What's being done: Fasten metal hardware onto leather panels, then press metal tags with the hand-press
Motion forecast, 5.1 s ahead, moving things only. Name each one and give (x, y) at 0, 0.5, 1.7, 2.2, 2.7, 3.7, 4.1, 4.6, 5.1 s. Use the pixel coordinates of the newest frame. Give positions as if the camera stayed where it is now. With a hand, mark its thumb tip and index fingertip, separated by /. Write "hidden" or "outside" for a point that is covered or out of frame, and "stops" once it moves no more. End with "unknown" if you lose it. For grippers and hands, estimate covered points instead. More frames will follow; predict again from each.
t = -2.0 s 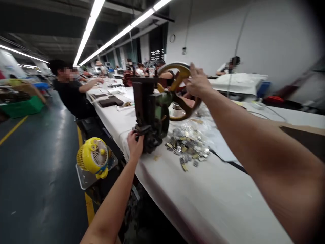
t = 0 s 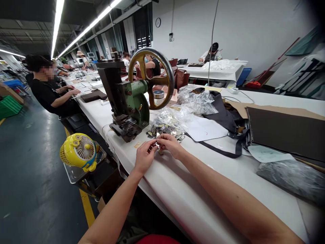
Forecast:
small metal tag: (157, 145) (150, 143) (115, 123) hidden hidden hidden hidden hidden hidden
small metal tag: hidden hidden hidden hidden hidden (157, 139) (142, 153) (109, 151) (112, 133)
left hand: (156, 145)/(157, 141) (148, 140)/(150, 145) (120, 128)/(123, 123) (120, 130)/(119, 124) (120, 131)/(118, 124) (108, 153)/(107, 157) (142, 154)/(143, 149) (117, 142)/(118, 139) (117, 127)/(117, 125)
right hand: (155, 139)/(157, 141) (153, 138)/(154, 143) (149, 145)/(151, 150) (153, 74)/(156, 67) (165, 91)/(162, 85) (156, 145)/(157, 146) (143, 153)/(141, 155) (161, 65)/(167, 55) (154, 101)/(158, 101)

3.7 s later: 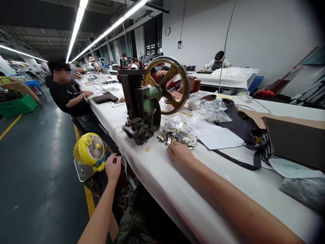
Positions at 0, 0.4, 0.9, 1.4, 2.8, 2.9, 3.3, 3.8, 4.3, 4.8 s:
small metal tag: (169, 144) (157, 158) (124, 153) (126, 136) hidden hidden hidden (129, 128) hidden hidden
left hand: (120, 156)/(119, 159) (157, 159)/(157, 154) (132, 145)/(132, 143) (131, 130)/(131, 128) (135, 133)/(136, 126) (135, 133)/(136, 126) (133, 133)/(131, 127) (133, 125)/(134, 127) (127, 136)/(127, 135) (133, 129)/(133, 130)
right hand: (169, 151)/(169, 152) (158, 159)/(155, 160) (179, 73)/(184, 65) (167, 107)/(170, 107) (174, 68)/(180, 64) (175, 69)/(180, 65) unknown

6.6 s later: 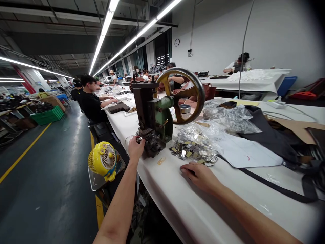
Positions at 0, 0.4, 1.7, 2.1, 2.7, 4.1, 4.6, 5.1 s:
small metal tag: hidden (189, 170) (191, 171) (186, 172) (185, 170) (143, 137) hidden hidden
left hand: (143, 139)/(141, 138) (140, 141)/(139, 140) (196, 174)/(198, 166) (186, 162)/(186, 168) (179, 164)/(181, 168) (148, 143)/(149, 136) (148, 144)/(147, 135) (145, 144)/(142, 137)
right hand: (185, 170)/(180, 171) (192, 164)/(188, 164) (194, 162)/(192, 165) unknown

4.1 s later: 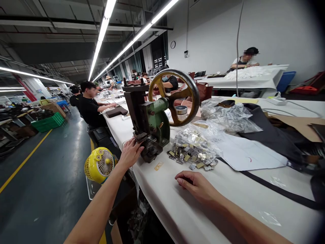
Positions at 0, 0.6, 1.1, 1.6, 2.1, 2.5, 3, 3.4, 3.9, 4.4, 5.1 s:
small metal tag: hidden hidden hidden hidden (169, 153) (171, 152) (155, 156) (137, 143) hidden hidden hidden
left hand: (142, 147)/(144, 140) (142, 148)/(141, 139) (140, 149)/(137, 141) (140, 146)/(137, 141) (136, 143)/(138, 145) (132, 180)/(130, 181) (149, 155)/(151, 152) (140, 144)/(141, 141) (141, 147)/(143, 141) (141, 147)/(143, 140) (139, 149)/(136, 141)
right hand: (178, 178)/(176, 183) (178, 175)/(176, 179) (185, 90)/(190, 83) unknown

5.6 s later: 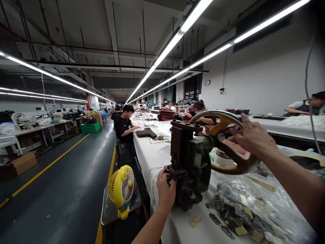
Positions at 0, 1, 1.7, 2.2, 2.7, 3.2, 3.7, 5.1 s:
small metal tag: hidden (215, 214) (219, 222) (214, 220) (191, 208) (172, 177) hidden hidden
left hand: (173, 179)/(173, 178) (170, 181)/(171, 183) (223, 234)/(219, 223) (217, 220)/(216, 222) (189, 207)/(189, 204) (177, 182)/(179, 180) (175, 185)/(180, 178) (174, 188)/(173, 177)
right hand: (229, 129)/(238, 114) (221, 226)/(211, 217) (222, 218)/(213, 210) (218, 219)/(216, 219) (213, 220)/(208, 228) (209, 226)/(206, 232) (209, 227)/(205, 231) (235, 121)/(242, 117)

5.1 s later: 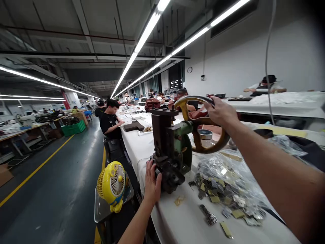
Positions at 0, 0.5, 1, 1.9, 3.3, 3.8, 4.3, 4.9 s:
small metal tag: hidden hidden hidden (204, 213) (213, 208) (222, 216) (213, 214) (160, 178)

